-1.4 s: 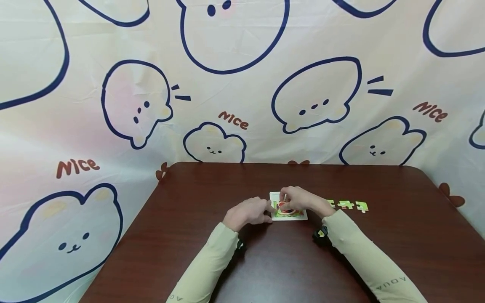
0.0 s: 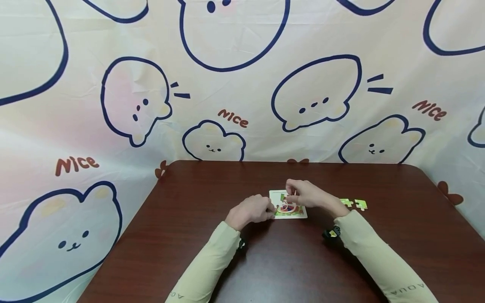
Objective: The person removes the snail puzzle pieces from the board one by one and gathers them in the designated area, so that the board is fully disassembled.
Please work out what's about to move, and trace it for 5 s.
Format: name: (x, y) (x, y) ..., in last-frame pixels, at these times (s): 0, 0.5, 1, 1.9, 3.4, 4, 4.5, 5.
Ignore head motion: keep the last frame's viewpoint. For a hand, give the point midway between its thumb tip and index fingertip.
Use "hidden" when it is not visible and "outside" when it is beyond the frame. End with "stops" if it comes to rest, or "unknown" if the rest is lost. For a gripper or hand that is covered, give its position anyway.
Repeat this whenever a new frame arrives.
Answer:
green and red puzzle piece: (286, 199) (318, 202) (338, 212) (333, 216) stops
right hand: (283, 197) (318, 204) (337, 212) (331, 214) (300, 202) (281, 203) stops

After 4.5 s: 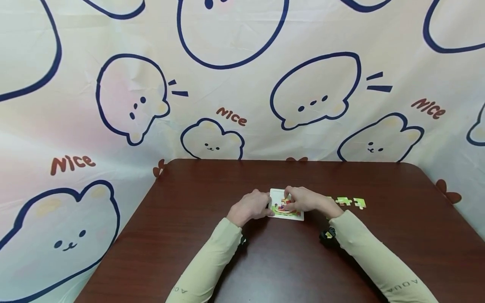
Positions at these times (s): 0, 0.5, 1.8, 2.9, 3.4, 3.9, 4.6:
orange and purple center puzzle piece: (286, 202) (286, 201) (295, 197) (345, 213) (351, 215) stops
right hand: (279, 204) (280, 201) (292, 194) (339, 209) (343, 212) (344, 214) (329, 201)

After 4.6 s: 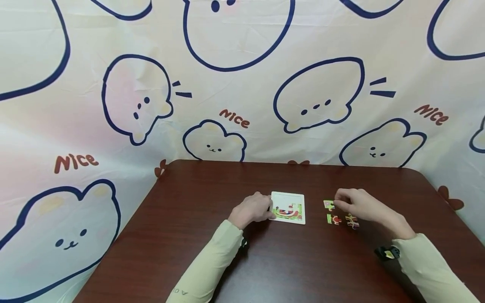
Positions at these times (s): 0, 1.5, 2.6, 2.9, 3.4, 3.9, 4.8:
right hand: (331, 205) (294, 208) stops

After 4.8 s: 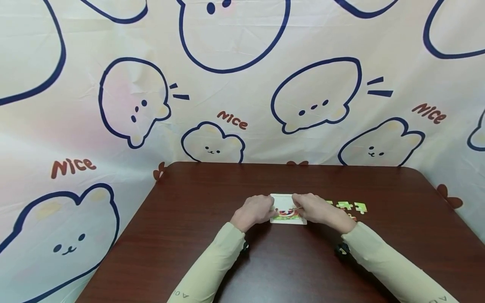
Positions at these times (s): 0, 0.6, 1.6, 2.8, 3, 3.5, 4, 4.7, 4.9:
pale green edge puzzle piece: (297, 208) (297, 207) (295, 207) (335, 206) (351, 205) (366, 221) (369, 223) stops
right hand: (293, 209) (294, 209) (294, 212) (332, 206) (346, 209) (361, 220) (363, 219) (358, 214) (343, 208)

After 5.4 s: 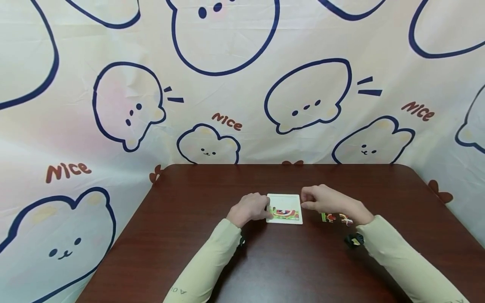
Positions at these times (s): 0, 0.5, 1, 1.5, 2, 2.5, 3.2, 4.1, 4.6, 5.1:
green corner puzzle piece: (275, 215) (275, 215) (275, 214) (274, 214) (274, 212) (274, 211) (292, 213) (329, 231) (334, 235) (333, 235)
right hand: (299, 206) (276, 210) (272, 213) (271, 214) (271, 212) (273, 216) (288, 213) (321, 227) (325, 229) (320, 225)

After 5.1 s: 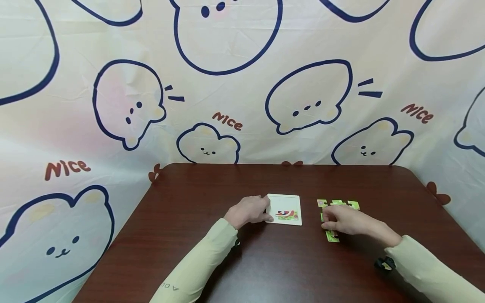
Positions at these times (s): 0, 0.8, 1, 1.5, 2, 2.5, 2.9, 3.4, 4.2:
red-striped snail body puzzle piece: (284, 215) (284, 215) (284, 215) (283, 215) (284, 215) (284, 215) (283, 214) (286, 213) (316, 212)
right hand: (320, 225) (293, 215) (286, 217) (280, 215) (281, 217) (281, 215) (282, 216) (285, 214) (317, 215)

